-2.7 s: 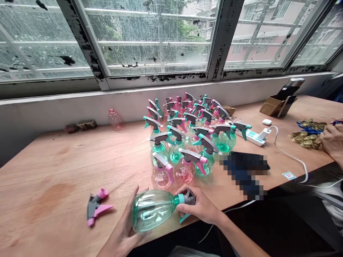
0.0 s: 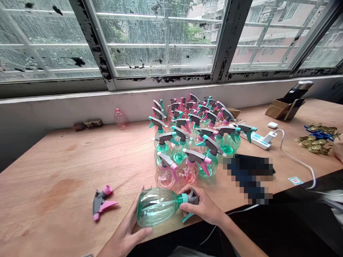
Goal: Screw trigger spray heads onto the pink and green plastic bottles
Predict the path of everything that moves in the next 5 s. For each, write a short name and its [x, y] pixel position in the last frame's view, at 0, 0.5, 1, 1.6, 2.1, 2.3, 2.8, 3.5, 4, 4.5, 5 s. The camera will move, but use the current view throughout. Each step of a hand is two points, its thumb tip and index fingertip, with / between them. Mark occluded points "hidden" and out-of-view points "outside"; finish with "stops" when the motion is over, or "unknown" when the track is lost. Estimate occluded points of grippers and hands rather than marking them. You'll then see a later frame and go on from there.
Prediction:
left hand: [148, 223]/[142, 189] [149, 231]/[141, 189] unknown

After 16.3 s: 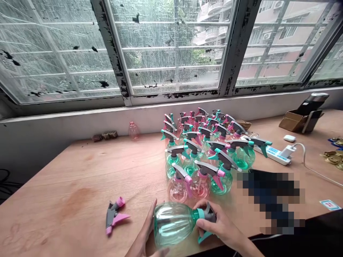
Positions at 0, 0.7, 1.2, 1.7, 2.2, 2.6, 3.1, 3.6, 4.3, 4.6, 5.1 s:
left hand: [163, 245]/[155, 202] [161, 250]/[154, 203] [163, 253]/[155, 201] [163, 247]/[156, 202] [164, 244]/[157, 201] [165, 248]/[157, 202] [166, 253]/[157, 203] [167, 250]/[157, 200] [168, 255]/[156, 200] [167, 249]/[156, 200] [167, 248]/[155, 200]

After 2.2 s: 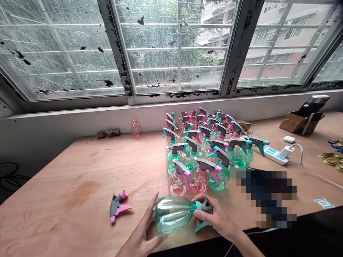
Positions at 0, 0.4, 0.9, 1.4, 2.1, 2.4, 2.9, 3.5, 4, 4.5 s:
left hand: [164, 232]/[157, 194] [164, 235]/[158, 194] [165, 239]/[158, 196] [166, 237]/[157, 193] [167, 241]/[156, 193] [166, 236]/[156, 193] [166, 235]/[155, 193] [164, 230]/[154, 192] [165, 231]/[155, 191] [167, 234]/[156, 192]

